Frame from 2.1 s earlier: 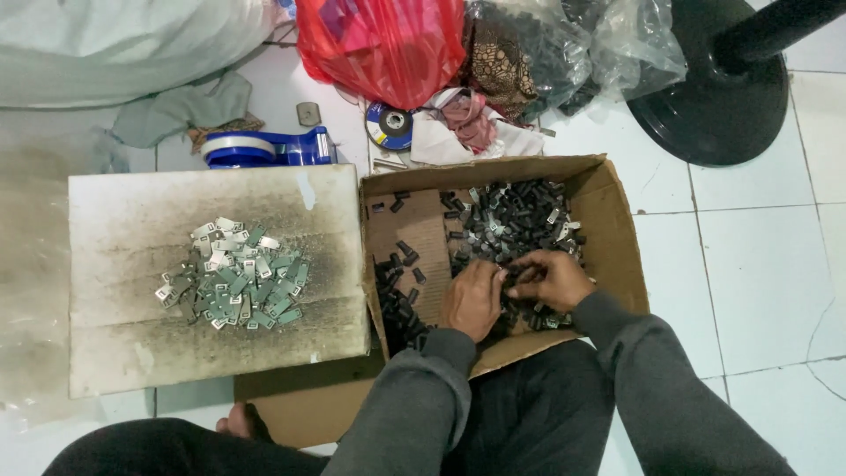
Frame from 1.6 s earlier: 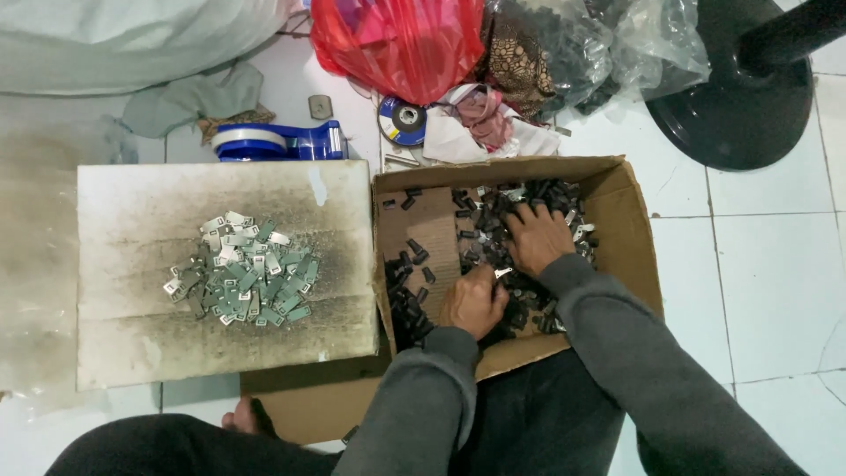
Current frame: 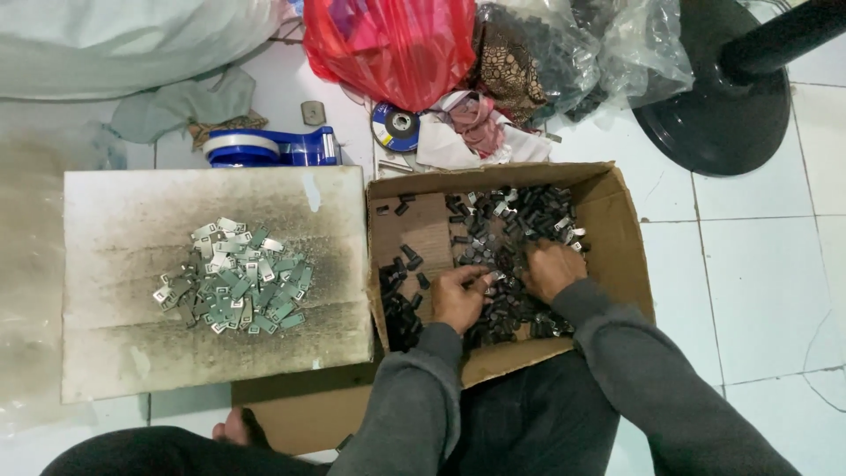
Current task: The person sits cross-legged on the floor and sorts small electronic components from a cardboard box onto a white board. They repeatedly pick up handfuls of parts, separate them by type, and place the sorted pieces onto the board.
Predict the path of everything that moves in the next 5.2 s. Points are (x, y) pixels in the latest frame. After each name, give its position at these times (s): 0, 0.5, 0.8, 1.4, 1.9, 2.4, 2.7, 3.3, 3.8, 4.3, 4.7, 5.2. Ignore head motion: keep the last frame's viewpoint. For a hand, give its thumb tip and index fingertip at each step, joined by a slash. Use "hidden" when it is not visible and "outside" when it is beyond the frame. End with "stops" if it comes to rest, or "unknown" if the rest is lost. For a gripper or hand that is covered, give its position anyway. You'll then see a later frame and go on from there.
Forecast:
small bunch of silver-green components: (490, 279) (493, 280) (498, 279) (504, 284) (416, 292) (276, 260) hidden hidden hidden hidden hidden hidden
small bunch of silver-green components: hidden hidden (530, 269) (545, 273) (430, 279) (303, 248) hidden hidden hidden hidden hidden hidden
left hand: (492, 277)/(492, 269) (488, 280)/(488, 274) (490, 281)/(488, 274) (499, 280)/(498, 266) (411, 284)/(408, 270) (268, 277)/(265, 246) (231, 286)/(226, 240) (413, 274)/(420, 256) (515, 308)/(517, 296) (486, 278)/(488, 255) (482, 266)/(489, 250) (495, 274)/(492, 266)
right hand: (525, 278)/(530, 255) (523, 275)/(523, 253) (528, 273)/(532, 264) (541, 276)/(536, 261) (428, 277)/(428, 256) (313, 248)/(302, 224) (301, 255)/(289, 233) (529, 221)/(533, 208) (523, 279)/(523, 267) (517, 273)/(520, 262) (546, 233)/(546, 237) (524, 260)/(528, 250)

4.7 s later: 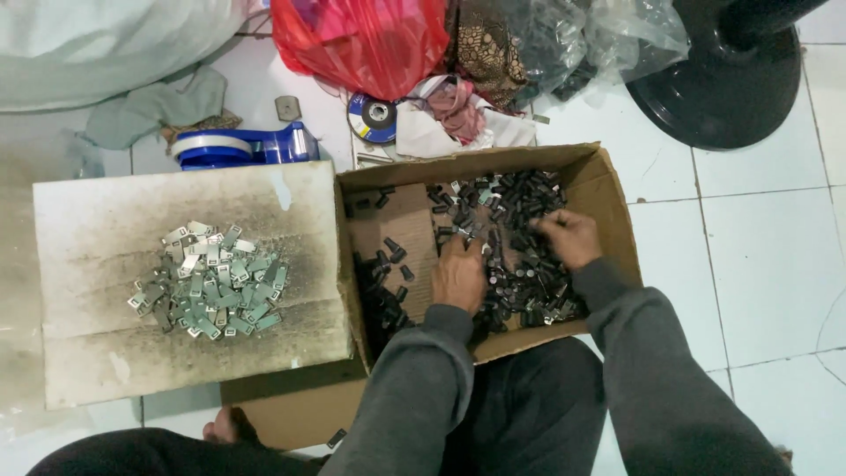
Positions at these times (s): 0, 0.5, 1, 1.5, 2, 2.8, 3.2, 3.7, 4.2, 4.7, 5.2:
few silver-green components: hidden hidden hidden (480, 258) (479, 256) (484, 251) (487, 249) (479, 267) (432, 271) (289, 254) (233, 243)
handful of silver-green components: hidden hidden hidden (520, 253) (554, 240) (544, 260) (552, 249) (544, 252) (494, 249) (306, 241) (246, 241)
left hand: (472, 260)/(478, 243) (487, 266)/(485, 259) (482, 266)/(479, 258) (481, 259)/(475, 259) (480, 254)/(472, 259) (477, 265)/(475, 269) (499, 254)/(488, 248) (480, 232)/(490, 247) (405, 227)/(437, 239) (279, 247)/(282, 227) (218, 261)/(228, 220)
right hand: (538, 222)/(538, 227) (517, 251)/(522, 240) (518, 258)/(522, 240) (531, 244)/(523, 242) (556, 238)/(550, 230) (533, 264)/(531, 255) (552, 256)/(555, 253) (561, 252)/(541, 239) (521, 229)/(479, 223) (302, 251)/(297, 219) (277, 258)/(237, 227)

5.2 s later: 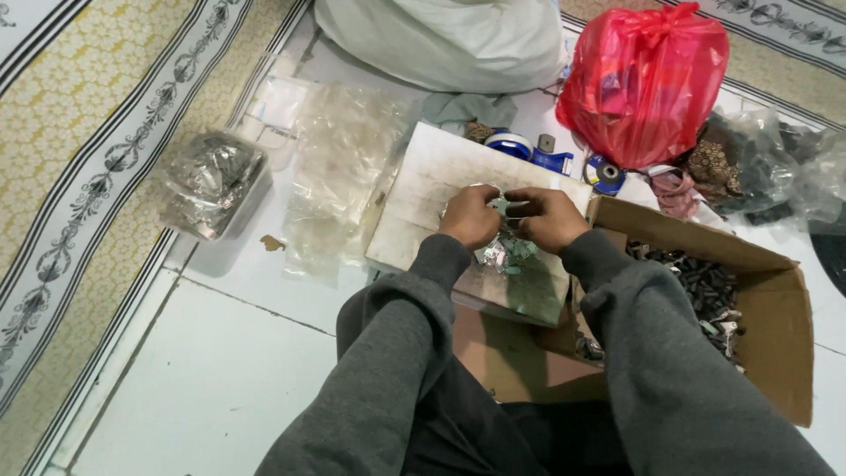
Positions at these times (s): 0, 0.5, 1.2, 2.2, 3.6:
left hand: (490, 211)/(497, 190) (552, 217)/(558, 203) (613, 315)/(611, 304) (625, 341)/(624, 334) (629, 305)/(638, 305)
right hand: (521, 228)/(503, 196) (626, 228)/(623, 208) (671, 326)/(671, 314) (667, 320)/(671, 306) (681, 332)/(699, 331)

